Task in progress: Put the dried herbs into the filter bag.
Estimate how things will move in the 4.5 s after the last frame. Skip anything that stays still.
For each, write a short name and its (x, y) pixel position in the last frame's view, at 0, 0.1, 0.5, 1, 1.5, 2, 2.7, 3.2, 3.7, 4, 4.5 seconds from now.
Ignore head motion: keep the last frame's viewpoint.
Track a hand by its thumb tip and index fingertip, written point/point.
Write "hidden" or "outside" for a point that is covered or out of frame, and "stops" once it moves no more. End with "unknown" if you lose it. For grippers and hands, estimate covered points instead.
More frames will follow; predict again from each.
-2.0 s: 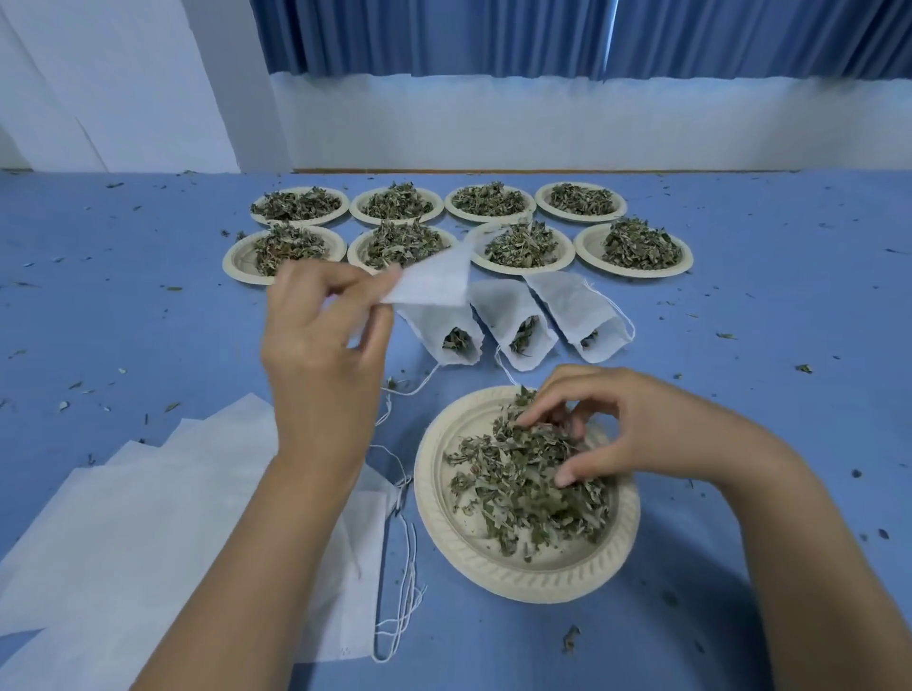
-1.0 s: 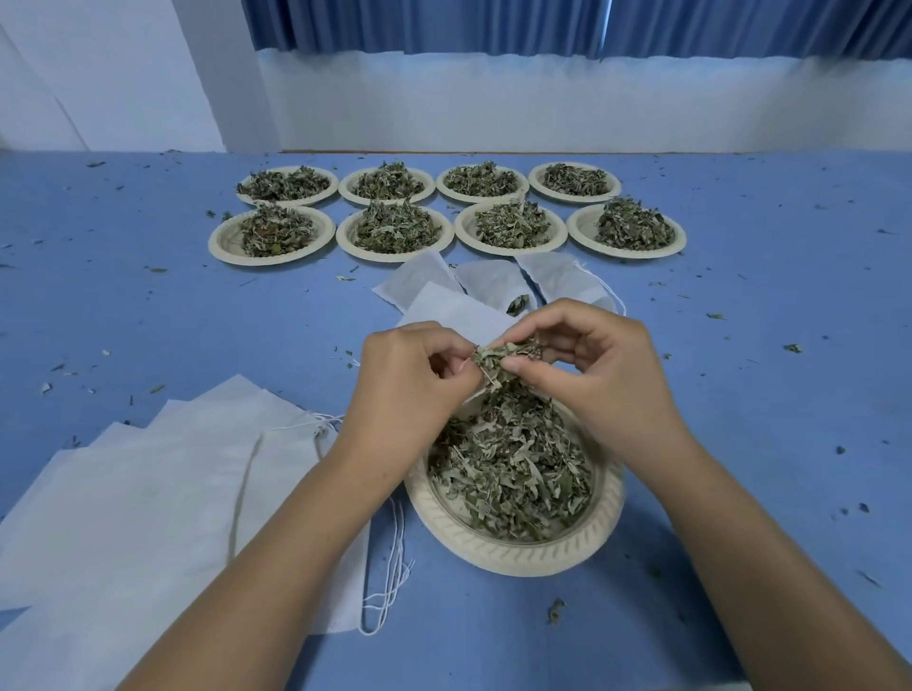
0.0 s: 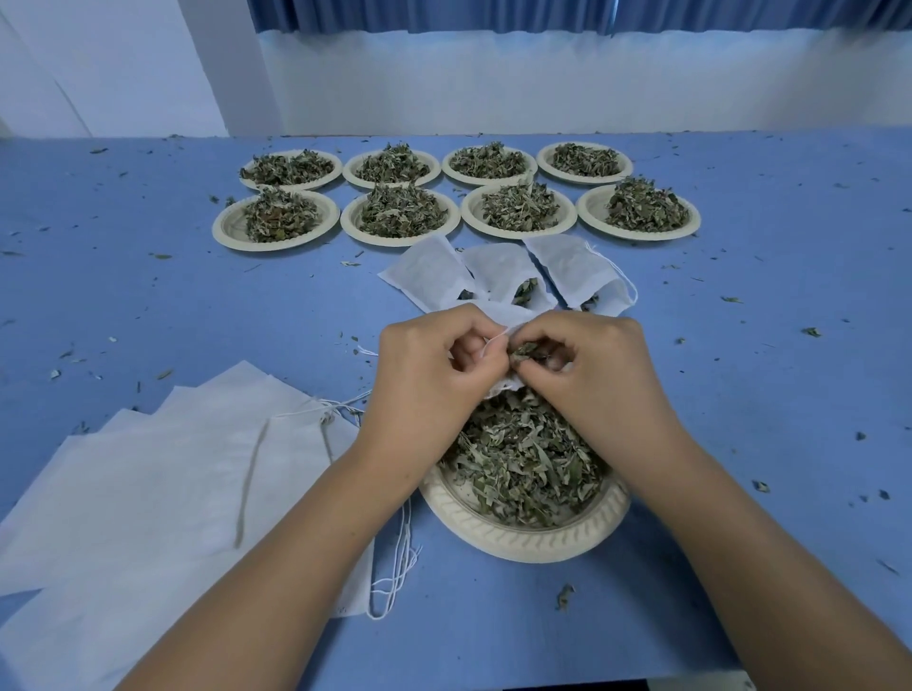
white drawstring filter bag: (499, 322) (492, 316) (498, 319) (495, 318) (501, 326) (500, 321) (502, 342) (484, 316) (487, 316) (491, 325) (494, 343)
dried green herbs: (524, 352) (512, 347) (514, 359) (507, 344) (500, 339) (502, 331) (517, 451) (517, 451) (504, 389) (517, 370) (520, 336)
left hand: (498, 341)/(505, 348) (487, 337)/(496, 344) (496, 341)/(504, 350) (493, 337)/(500, 346) (479, 331)/(483, 344) (477, 325)/(482, 340) (479, 318)/(482, 330) (453, 299)/(455, 312) (455, 301)/(456, 314) (460, 317)/(464, 328) (478, 332)/(486, 339)
right hand: (519, 361)/(509, 347) (501, 365)/(499, 332) (509, 344)/(519, 343) (511, 355)/(516, 326) (518, 341)/(533, 329) (519, 327)/(529, 317) (528, 316)/(487, 354) (486, 409)/(482, 385) (497, 401)/(488, 379) (516, 369)/(517, 340) (520, 337)/(543, 313)

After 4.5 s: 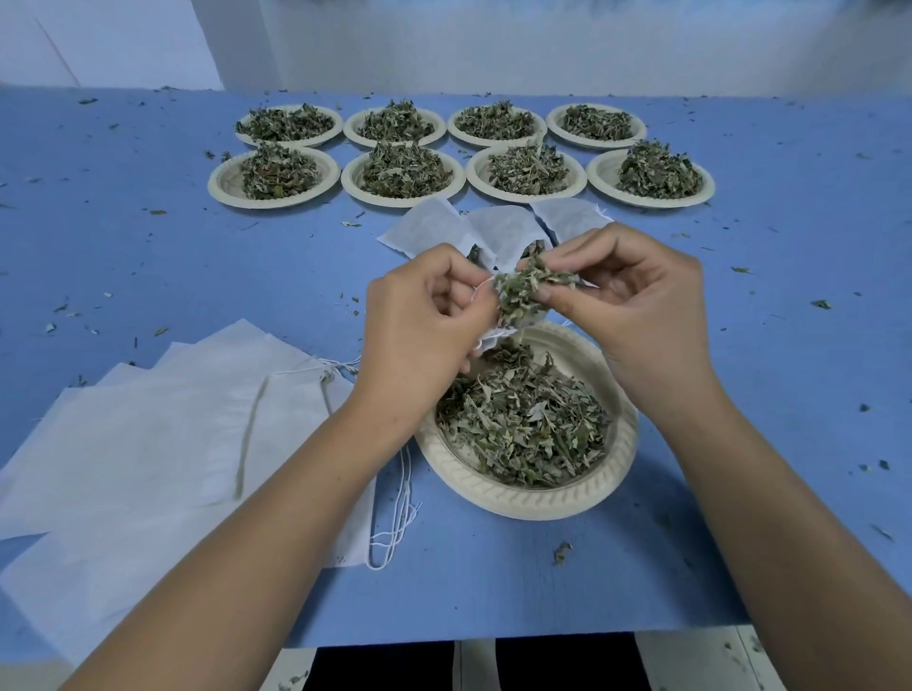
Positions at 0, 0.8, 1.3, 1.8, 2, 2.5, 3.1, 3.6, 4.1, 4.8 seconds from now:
dried green herbs: (527, 289) (511, 299) (520, 418) (520, 418) (520, 418) (510, 418) (526, 376) (550, 298) (527, 316) (510, 310)
left hand: (482, 291)/(491, 297) (482, 279)/(482, 291) (484, 280)/(481, 292) (511, 283)/(506, 297) (464, 260)/(464, 273) (476, 264)/(476, 278) (468, 262)/(470, 273) (493, 276)/(490, 293) (498, 277)/(496, 295) (484, 264)/(483, 283)
right hand: (527, 295)/(552, 269) (509, 310)/(507, 282) (570, 270)/(521, 299) (518, 305)/(487, 352) (611, 237)/(603, 333) (507, 475)/(461, 426) (512, 398)/(495, 367) (539, 299)/(551, 253) (520, 321)/(498, 287) (565, 266)/(523, 287)

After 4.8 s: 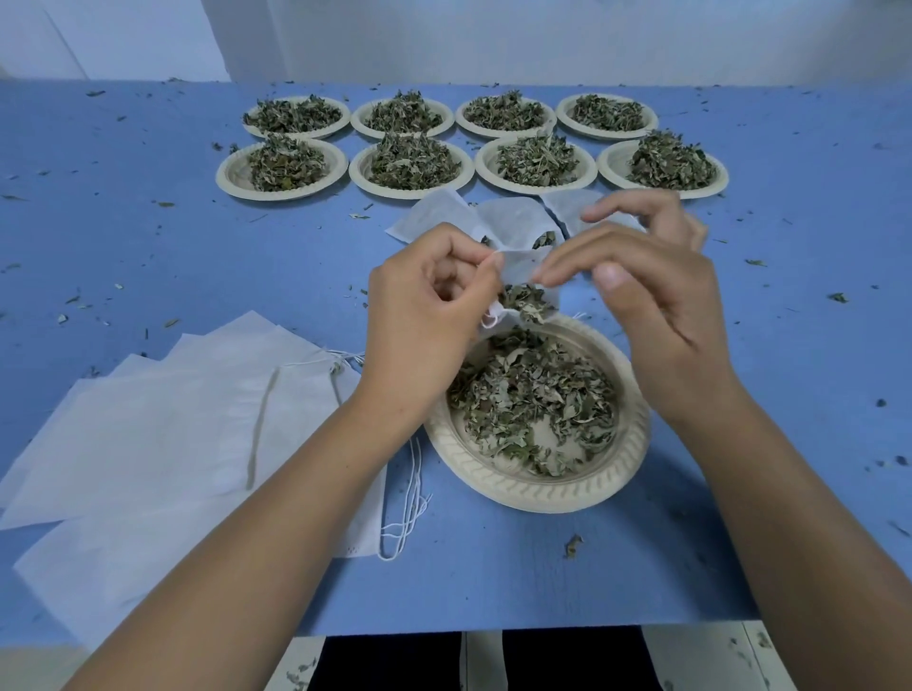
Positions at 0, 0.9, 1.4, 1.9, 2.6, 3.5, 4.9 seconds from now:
white drawstring filter bag: (519, 285) (523, 295) (496, 278) (502, 273) (520, 290) (525, 299) (503, 264)
dried green herbs: (524, 301) (534, 401) (534, 401) (538, 392) (577, 263) (531, 300) (498, 393)
left hand: (496, 255)/(495, 274) (507, 264)/(505, 282) (454, 229)/(457, 250) (464, 230)/(464, 250) (497, 253)/(496, 274) (501, 263)/(501, 279) (461, 228)/(463, 254)
right hand: (581, 257)/(537, 277) (549, 296)/(534, 315) (581, 283)/(579, 362) (521, 414)/(494, 376) (565, 282)/(571, 274) (570, 271)/(536, 298) (484, 397)/(459, 389)

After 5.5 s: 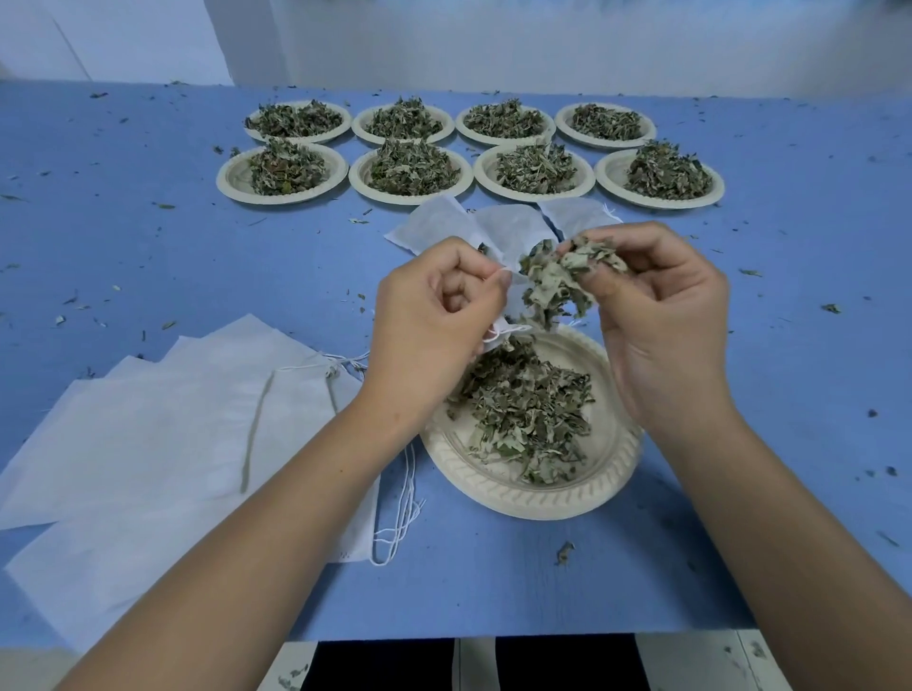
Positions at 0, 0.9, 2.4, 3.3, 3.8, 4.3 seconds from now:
white drawstring filter bag: (513, 303) (515, 306) (533, 304) (504, 282) (511, 294) (501, 316)
dried green herbs: (564, 276) (528, 295) (525, 408) (538, 374) (578, 291) (542, 318)
left hand: (503, 272)/(502, 289) (492, 273)/(492, 286) (505, 271)/(505, 283) (466, 243)/(471, 261) (494, 262)/(498, 277) (503, 270)/(503, 285)
right hand: (564, 271)/(580, 240) (583, 292)/(535, 288) (604, 261)/(527, 305) (526, 380)/(510, 367) (572, 283)/(584, 259) (532, 318)/(508, 297)

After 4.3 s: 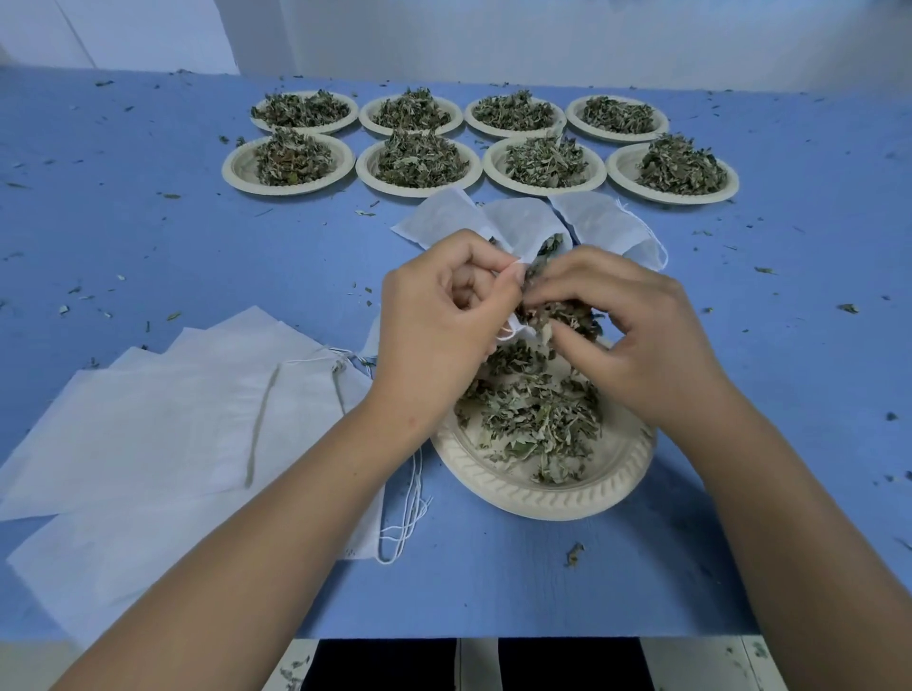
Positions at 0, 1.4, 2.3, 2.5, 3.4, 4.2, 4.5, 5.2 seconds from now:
white drawstring filter bag: (513, 311) (520, 288) (532, 297) (506, 273) (511, 273) (525, 301) (526, 293) (525, 300)
dried green herbs: (556, 313) (523, 296) (535, 409) (535, 409) (534, 347) (534, 311) (517, 291) (534, 395)
left hand: (516, 264)/(515, 279) (494, 248)/(496, 265) (506, 257)/(510, 271) (470, 233)/(475, 254) (478, 234)/(482, 251) (516, 259)/(519, 273) (502, 252)/(505, 268) (520, 266)/(526, 279)
right hand: (545, 314)/(520, 292) (547, 298)/(550, 293) (594, 266)/(531, 294) (555, 302)/(586, 398) (532, 355)/(519, 316) (539, 313)/(536, 316) (615, 283)/(569, 286) (561, 290)/(512, 337)

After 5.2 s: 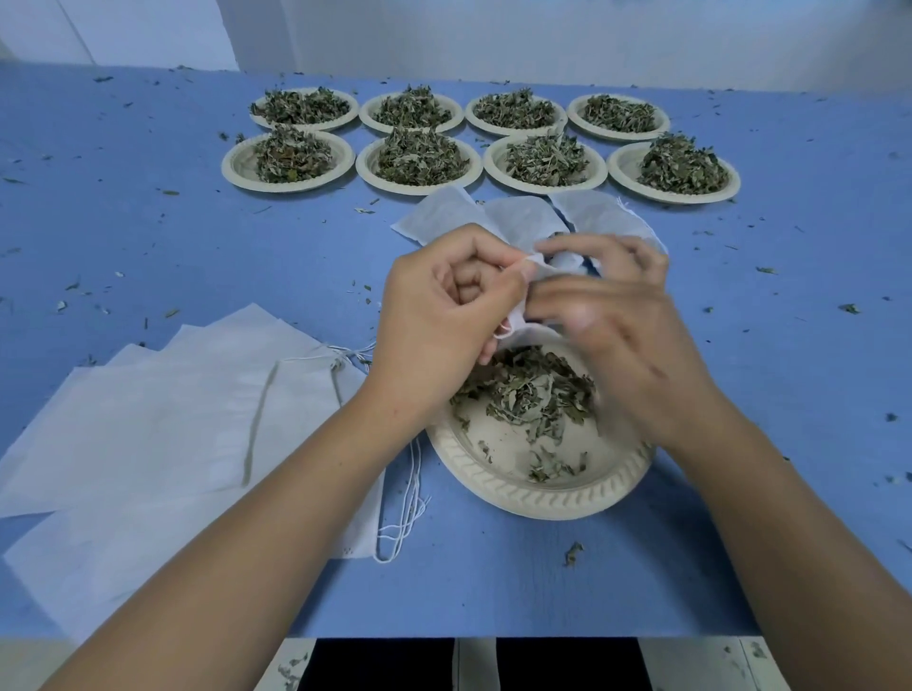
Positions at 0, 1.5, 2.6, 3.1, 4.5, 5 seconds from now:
white drawstring filter bag: (524, 299) (523, 295) (521, 299) (516, 290) (520, 292) (490, 269)
dried green herbs: (533, 395) (579, 277) (539, 395) (529, 300) (537, 396) (537, 396)
left hand: (520, 265)/(525, 278) (506, 253)/(511, 271) (520, 261)/(525, 276) (488, 241)/(492, 258) (500, 249)/(506, 266) (445, 216)/(454, 235)
right hand: (561, 289)/(511, 336) (571, 286)/(600, 259) (531, 315)/(500, 342) (543, 311)/(551, 301) (552, 294)/(505, 326) (482, 419)/(468, 366)

